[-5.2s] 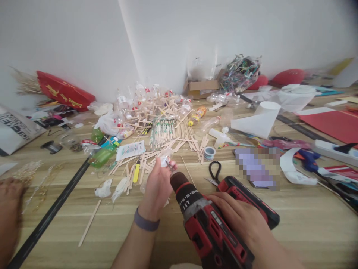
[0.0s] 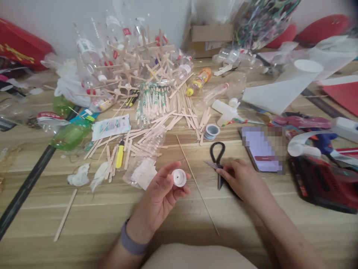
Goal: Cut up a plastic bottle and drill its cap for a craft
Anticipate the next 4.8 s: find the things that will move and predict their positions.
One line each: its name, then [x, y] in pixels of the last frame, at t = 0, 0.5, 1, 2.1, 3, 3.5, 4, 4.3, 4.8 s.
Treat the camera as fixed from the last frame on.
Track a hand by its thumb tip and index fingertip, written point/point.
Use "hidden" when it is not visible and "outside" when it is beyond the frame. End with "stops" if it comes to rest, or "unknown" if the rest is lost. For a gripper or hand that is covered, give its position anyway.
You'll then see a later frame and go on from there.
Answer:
white plastic bottle cap: [179, 178] [181, 180] [184, 184] [186, 186] [189, 188] [193, 193] [193, 196] [194, 200] [193, 196]
black-handled scissors: [218, 166] [227, 165] [210, 182] [205, 181] [205, 182] [208, 184] [206, 187] [203, 192] [204, 186]
left hand: [177, 176]/[180, 166] [179, 179]/[181, 171] [182, 181]/[188, 173] [188, 190]/[188, 174] [192, 196]/[189, 178] [191, 195]/[192, 183] [189, 193]/[191, 184] [190, 197]/[195, 184] [194, 201]/[193, 186]
right hand: [219, 167]/[225, 173] [221, 168]/[227, 168] [204, 186]/[215, 194] [196, 186]/[207, 193] [195, 186]/[211, 196] [207, 185]/[221, 195] [209, 187]/[221, 198] [209, 189]/[222, 200] [198, 191]/[215, 195]

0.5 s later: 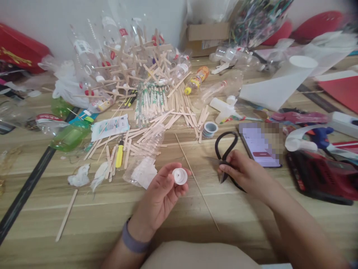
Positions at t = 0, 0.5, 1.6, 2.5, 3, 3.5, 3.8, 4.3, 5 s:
white plastic bottle cap: [180, 176] [183, 181] [185, 182] [188, 184] [192, 188] [191, 191] [192, 196] [192, 191] [192, 190]
black-handled scissors: [225, 161] [208, 177] [203, 177] [204, 178] [206, 179] [204, 183] [202, 187] [203, 181] [206, 180]
left hand: [178, 176]/[180, 167] [181, 177]/[187, 170] [186, 185]/[186, 170] [191, 192]/[187, 174] [190, 190]/[191, 179] [188, 188]/[190, 180] [189, 192]/[193, 180] [192, 196]/[192, 182] [191, 197]/[194, 182]
right hand: [220, 164]/[225, 164] [202, 181]/[214, 189] [195, 181]/[206, 188] [194, 182]/[209, 191] [205, 180]/[219, 190] [207, 181]/[219, 193] [207, 184]/[220, 195] [197, 186]/[213, 190] [205, 184]/[217, 187]

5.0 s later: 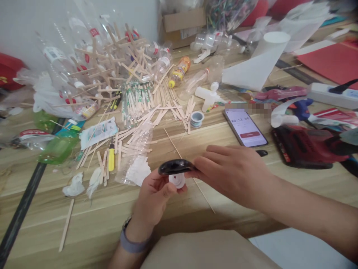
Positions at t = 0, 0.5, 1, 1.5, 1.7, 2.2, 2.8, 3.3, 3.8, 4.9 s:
left hand: [176, 186]/[179, 172] [173, 180]/[180, 174] [175, 180]/[177, 168] [176, 184]/[174, 165] [174, 183]/[174, 167] [177, 185]/[167, 171] [173, 183]/[170, 167] [179, 185]/[172, 170] [174, 186]/[175, 173] [178, 180]/[175, 166]
right hand: [187, 171]/[202, 172] [190, 165]/[203, 173] [182, 173]/[194, 171] [181, 171]/[191, 173] [184, 169]/[196, 171] [178, 176]/[188, 182] [184, 168]/[195, 175] [180, 178]/[189, 186] [183, 174]/[197, 178] [184, 175]/[194, 175]

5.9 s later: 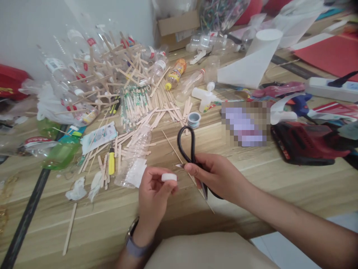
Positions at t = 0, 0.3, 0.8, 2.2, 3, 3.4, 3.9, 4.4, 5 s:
white plastic bottle cap: [169, 178] [176, 174] [177, 182] [174, 181] [178, 189] [178, 190] [176, 184] stops
black-handled scissors: [194, 164] [192, 168] [190, 168] [196, 172] [196, 175] [193, 175] [198, 173] stops
left hand: [176, 176]/[167, 176] [170, 170]/[174, 174] [175, 181]/[178, 173] [176, 187]/[176, 171] [174, 185]/[180, 178] [171, 179]/[182, 187] [175, 183]/[179, 175] [181, 189]/[174, 177] [183, 191]/[175, 184]
right hand: [180, 168]/[194, 180] [173, 176]/[183, 179] [176, 179]/[182, 179] [180, 180]/[190, 180] [186, 183]/[205, 180] [184, 186]/[198, 176] [183, 181]/[196, 185] [183, 179]/[199, 190] [184, 180]/[203, 188]

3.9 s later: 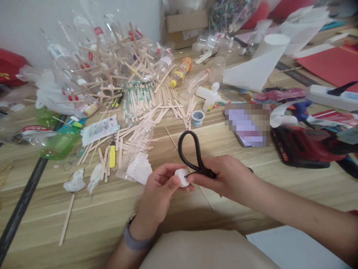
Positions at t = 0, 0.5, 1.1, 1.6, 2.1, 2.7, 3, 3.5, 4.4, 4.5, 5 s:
white plastic bottle cap: [182, 178] [182, 175] [182, 176] [184, 175] [188, 179] stops
black-handled scissors: [202, 169] [203, 169] [203, 171] [204, 168] [206, 171] [208, 175] [209, 172] [209, 172] [209, 174] [209, 173] [208, 176]
left hand: [181, 176]/[184, 170] [187, 182]/[180, 171] [188, 184]/[181, 177] [183, 181]/[180, 169] [189, 184]/[189, 171] [192, 189]/[187, 174] [193, 190]/[188, 177] [193, 187]/[188, 175] [189, 183]/[190, 168] [190, 183]/[191, 169] [194, 189]/[190, 175]
right hand: [187, 175]/[199, 180] [188, 173]/[202, 185] [188, 175]/[207, 184] [190, 174]/[200, 174] [197, 176]/[210, 175] [191, 179]/[204, 189] [194, 177]/[207, 184] [195, 177]/[206, 180] [195, 176]/[203, 178] [194, 177]/[203, 180] [190, 181]/[203, 192]

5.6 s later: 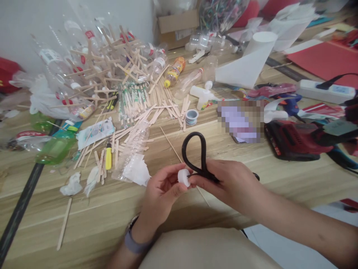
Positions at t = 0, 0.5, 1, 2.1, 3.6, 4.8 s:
white plastic bottle cap: [184, 177] [186, 178] [186, 177] [186, 178] [180, 174] [187, 185]
left hand: [187, 184]/[185, 168] [188, 188]/[186, 174] [187, 183]/[186, 167] [189, 188]/[190, 178] [185, 180]/[179, 158] [180, 186]/[192, 176]
right hand: [189, 176]/[199, 180] [185, 179]/[197, 189] [192, 176]/[203, 181] [189, 178]/[207, 189] [193, 169]/[210, 179] [192, 177]/[204, 175]

